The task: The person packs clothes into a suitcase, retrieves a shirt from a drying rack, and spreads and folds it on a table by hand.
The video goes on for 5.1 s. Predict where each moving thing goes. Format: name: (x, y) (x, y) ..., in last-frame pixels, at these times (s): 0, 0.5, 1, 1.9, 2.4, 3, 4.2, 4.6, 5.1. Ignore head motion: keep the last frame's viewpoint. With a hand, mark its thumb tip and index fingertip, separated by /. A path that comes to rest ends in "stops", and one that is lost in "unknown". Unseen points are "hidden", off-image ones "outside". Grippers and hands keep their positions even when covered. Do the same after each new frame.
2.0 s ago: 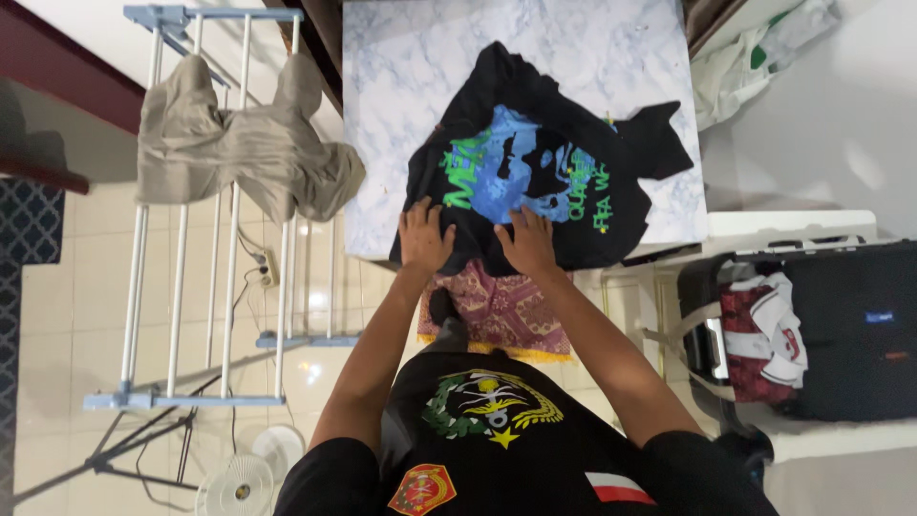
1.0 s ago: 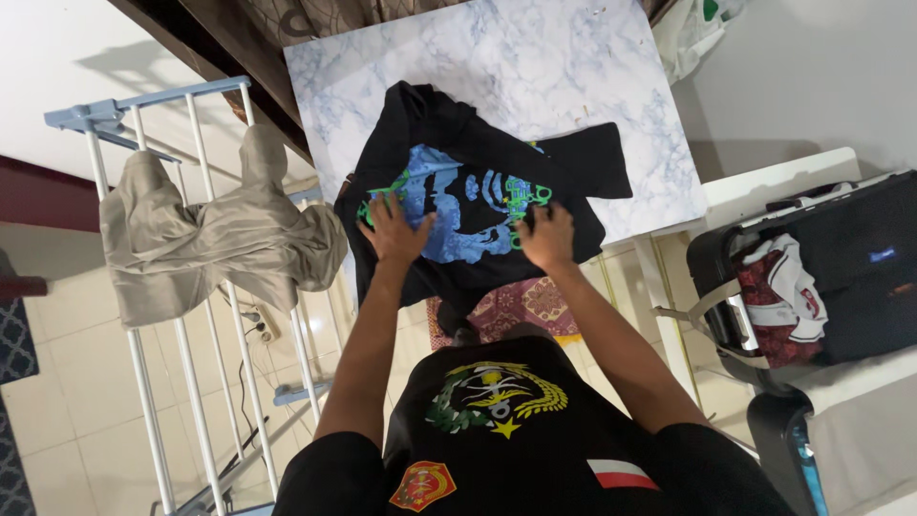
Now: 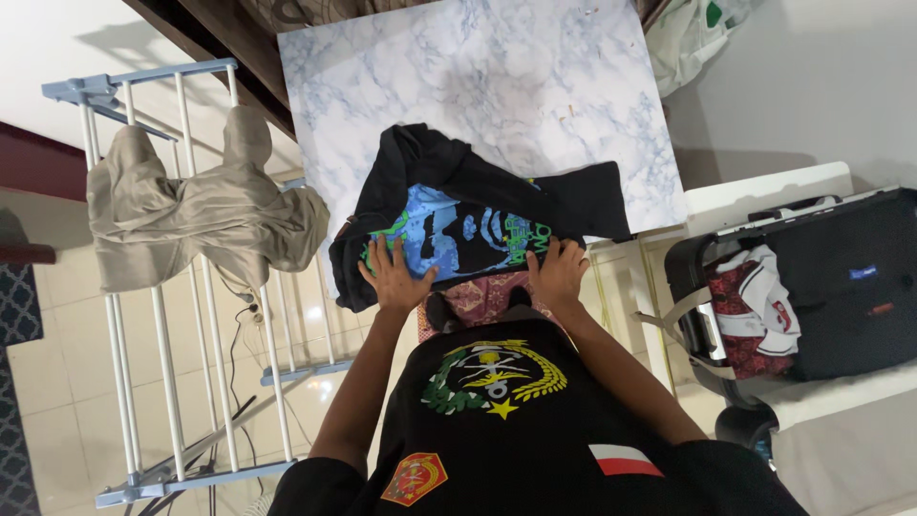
black T-shirt with blue and green print: (463, 219) (463, 220) (463, 216) (487, 189) (495, 133) (493, 129) (499, 127) (508, 139) (508, 141)
left hand: (437, 270)/(397, 239) (431, 233)/(413, 209) (434, 204)/(415, 176) (506, 169)/(453, 124) (518, 85)/(456, 45) (492, 56)/(443, 44) (599, 244)/(599, 214) (597, 258)/(599, 225) (490, 254)/(452, 231)
right hand: (529, 255)/(554, 237) (530, 223)/(549, 203) (501, 189)/(530, 157) (555, 159)/(583, 121) (561, 77)/(584, 33) (571, 49)/(590, 14) (610, 240)/(632, 222) (616, 221)/(641, 196) (595, 238)/(627, 200)

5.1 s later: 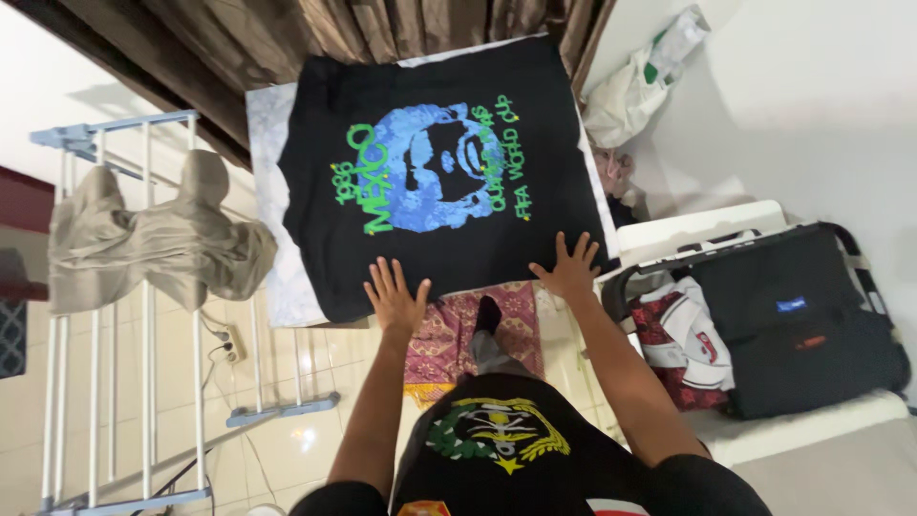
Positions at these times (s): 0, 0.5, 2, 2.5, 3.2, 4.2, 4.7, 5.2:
black T-shirt with blue and green print: (441, 178) (436, 196) (435, 197) (434, 193) (430, 186) (433, 162) stops
left hand: (425, 283)/(390, 261) (415, 296)/(384, 281) (376, 215)/(356, 199) (377, 158)/(347, 137) (412, 129)/(360, 98) (409, 87)/(360, 53) (409, 84)/(364, 60) (398, 109)/(371, 92)
right hand: (530, 269)/(561, 233) (525, 275)/(534, 237) (468, 201)/(477, 186) (469, 144)/(480, 125) (491, 115)/(520, 90) (486, 75)/(518, 50) (485, 69)/(518, 46) (493, 78)/(515, 60)

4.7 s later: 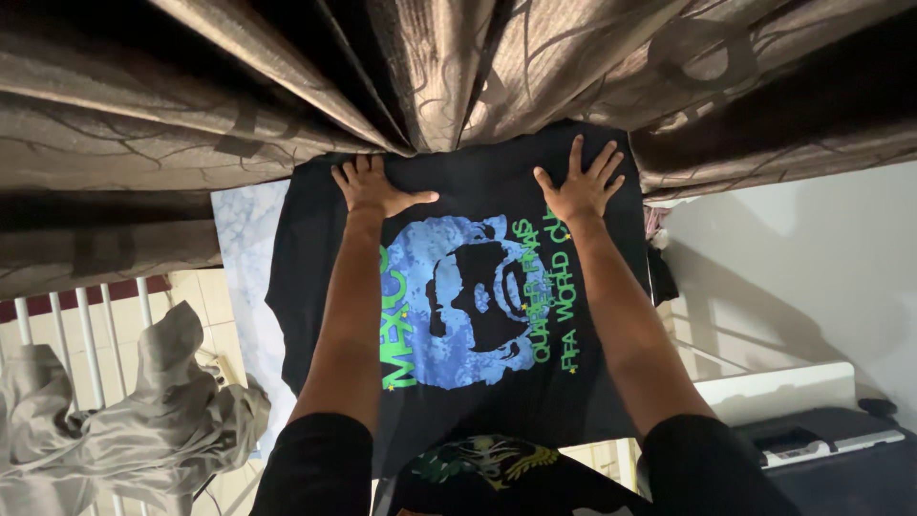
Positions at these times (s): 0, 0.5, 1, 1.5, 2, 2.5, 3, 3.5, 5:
black T-shirt with blue and green print: (463, 295) (467, 301) (470, 311) (467, 332) (467, 340) (470, 325) stops
left hand: (436, 199)/(372, 147) (423, 237)/(387, 211) (413, 376)/(378, 350) (423, 425)/(387, 397) (429, 435)/(395, 405) (488, 439)/(464, 404) (503, 392)/(479, 360) (514, 381)/(486, 347) (416, 400)/(374, 379)
right hand: (534, 170)/(580, 136) (548, 199)/(579, 173) (437, 373)/(452, 335) (470, 426)/(492, 392) (569, 421)/(594, 391) (526, 425)/(545, 389) (532, 389)/(554, 357) (594, 334)/(623, 302) (457, 387)/(461, 349)

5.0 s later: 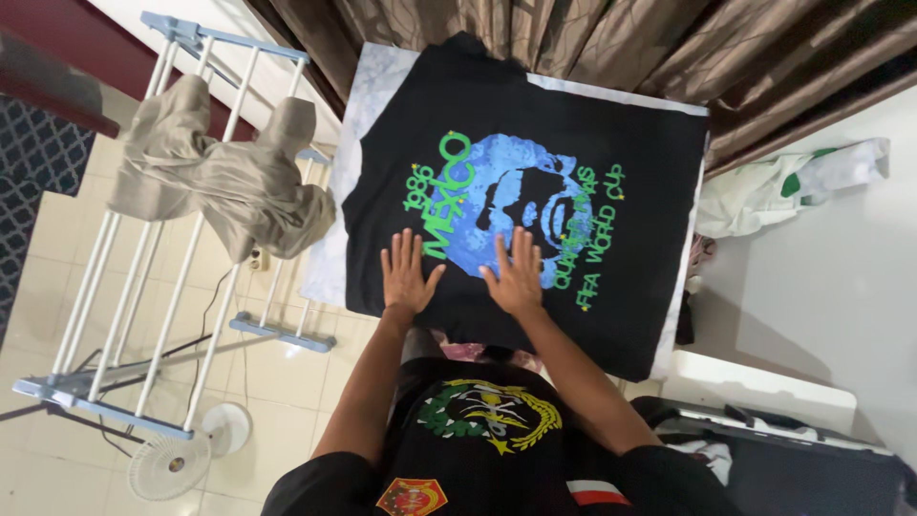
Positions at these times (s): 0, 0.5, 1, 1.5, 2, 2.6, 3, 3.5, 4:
left hand: (444, 268)/(418, 236) (403, 210)/(384, 181) (390, 190)/(372, 162) (442, 223)/(438, 189) (501, 186)/(493, 153) (570, 141)/(554, 111) (589, 119)/(568, 86) (552, 96)/(525, 64) (528, 87)/(504, 71)
right hand: (483, 269)/(501, 236) (478, 241)/(506, 218) (419, 234)/(440, 213) (500, 226)/(526, 202) (510, 191)/(526, 168) (628, 153)/(655, 133) (642, 137)/(668, 113) stops

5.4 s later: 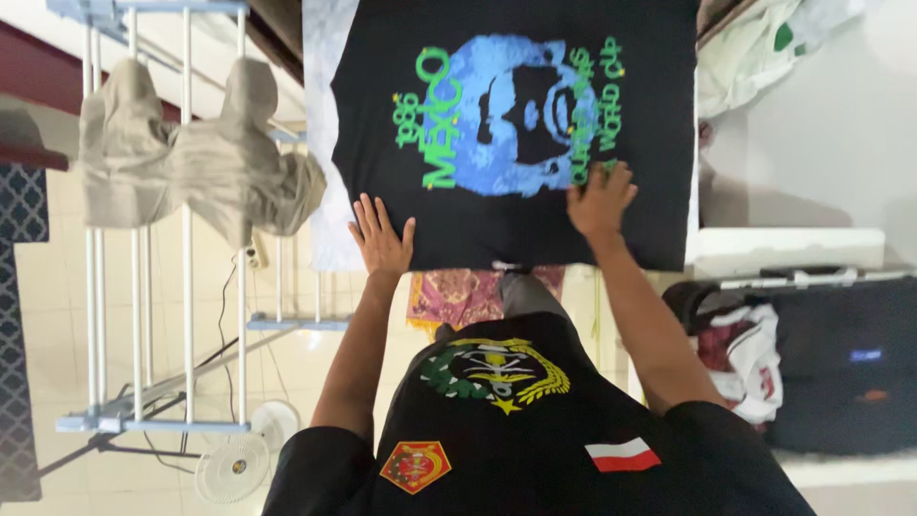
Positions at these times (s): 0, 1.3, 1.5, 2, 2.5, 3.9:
black T-shirt with blue and green print: (516, 122) (515, 131) (514, 137) (507, 142) (513, 123) (509, 128)
left hand: (412, 220)/(376, 200) (410, 277)/(411, 285) (424, 310)/(425, 298) (403, 288)/(394, 275) (381, 235)/(367, 234) (379, 273)/(383, 264)
right hand: (571, 187)/(602, 162) (469, 312)/(468, 307) (472, 315)/(473, 310) (487, 287)/(489, 276) (492, 231)/(511, 219) (493, 269)/(482, 257)

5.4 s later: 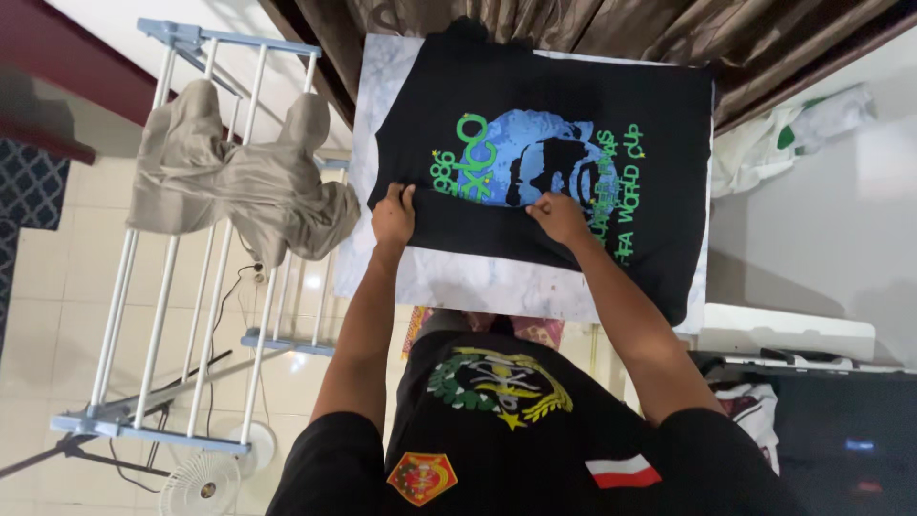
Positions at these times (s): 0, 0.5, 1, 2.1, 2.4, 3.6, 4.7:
left hand: (410, 180)/(404, 184) (414, 171)/(408, 173) (499, 190)/(495, 172) (621, 228)/(611, 226) (611, 218)/(598, 218) (451, 202)/(435, 193) (409, 178)/(399, 193)
right hand: (528, 204)/(538, 203) (524, 193)/(537, 197) (555, 223)/(559, 205) (695, 248)/(700, 241) (692, 231)/(703, 228) (535, 217)/(541, 211) (487, 204)/(499, 186)

